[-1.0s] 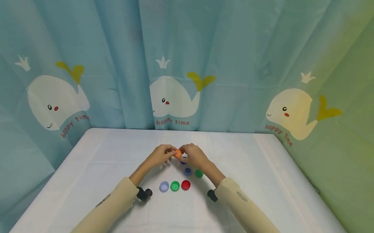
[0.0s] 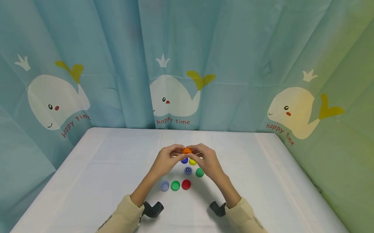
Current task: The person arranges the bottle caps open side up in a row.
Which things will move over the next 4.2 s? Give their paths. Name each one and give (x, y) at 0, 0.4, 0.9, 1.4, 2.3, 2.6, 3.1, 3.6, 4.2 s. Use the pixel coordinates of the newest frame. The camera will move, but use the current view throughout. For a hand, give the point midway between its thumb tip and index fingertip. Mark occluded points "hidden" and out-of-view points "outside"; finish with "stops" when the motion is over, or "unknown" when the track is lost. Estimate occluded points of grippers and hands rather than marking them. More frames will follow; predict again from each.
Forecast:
orange bottle cap: (187, 151) (189, 151) (192, 154) (193, 158) (197, 178) (197, 182) stops
left hand: (186, 153) (187, 152) (188, 154) (190, 156) (195, 173) (195, 175) (193, 173) (193, 175) (191, 166)
right hand: (187, 153) (189, 153) (192, 156) (193, 160) (197, 182) (197, 186) (196, 187) (197, 187) (196, 180)

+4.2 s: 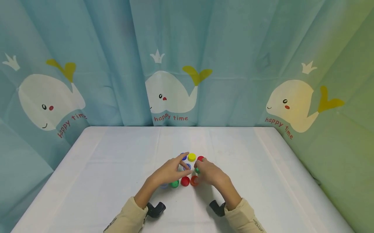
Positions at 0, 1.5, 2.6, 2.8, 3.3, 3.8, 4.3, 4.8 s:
dark blue bottle cap: (183, 157) (183, 157) (182, 157) (182, 156) (184, 153) (185, 148) (184, 146) (186, 145)
left hand: (189, 164) (178, 155) (180, 159) (180, 158) (182, 154) (183, 149) stops
right hand: (195, 177) (188, 154) (183, 158) (183, 158) (185, 156) (186, 151) stops

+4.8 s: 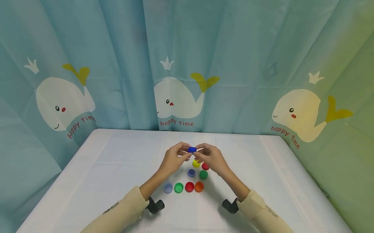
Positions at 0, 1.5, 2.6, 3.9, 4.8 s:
dark blue bottle cap: (192, 150) (204, 174) (208, 184) (208, 188) (208, 188)
left hand: (191, 151) (203, 175) (206, 182) (199, 172) (189, 173)
right hand: (194, 153) (204, 176) (210, 186) (211, 180) (198, 172)

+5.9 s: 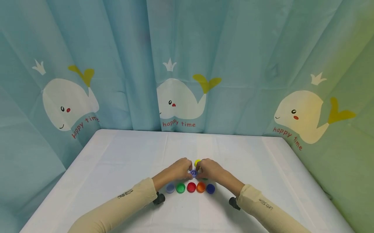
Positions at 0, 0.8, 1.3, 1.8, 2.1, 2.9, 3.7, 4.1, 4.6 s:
pale blue bottle cap with dark logo: (193, 173) (194, 172) (194, 170) (194, 164) (195, 161) (199, 164) (207, 160) (211, 159) (213, 163)
left hand: (192, 176) (192, 175) (192, 172) (192, 163) (194, 162) (198, 167) (205, 163) (206, 159) (207, 162)
right hand: (196, 176) (195, 175) (196, 172) (195, 167) (195, 163) (202, 166) (209, 165) (212, 159) (213, 164)

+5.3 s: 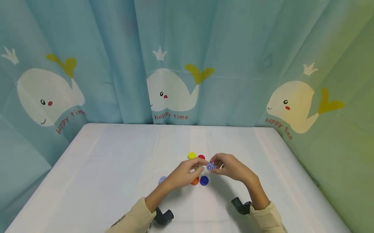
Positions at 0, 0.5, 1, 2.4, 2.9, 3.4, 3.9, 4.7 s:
pale blue bottle cap with dark logo: (211, 167) (213, 174) (213, 176) (213, 181) stops
left hand: (207, 167) (207, 175) (208, 177) (199, 169) (190, 161) (186, 156) (186, 158) (189, 160)
right hand: (212, 169) (214, 176) (214, 178) (217, 174) (212, 165) (201, 155) (196, 157) (194, 159)

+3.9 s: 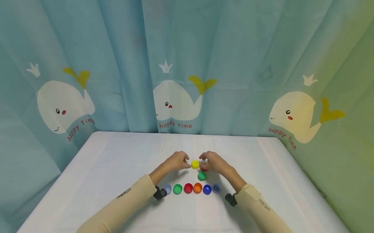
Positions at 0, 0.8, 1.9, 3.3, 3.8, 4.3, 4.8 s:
yellow bottle cap: (195, 164) (195, 165) (196, 159) (199, 161) (205, 165) (215, 172) (221, 178)
left hand: (189, 165) (192, 167) (194, 156) (197, 161) (201, 163) (210, 169) (218, 176)
right hand: (199, 164) (197, 167) (197, 161) (199, 162) (206, 165) (216, 172) (222, 178)

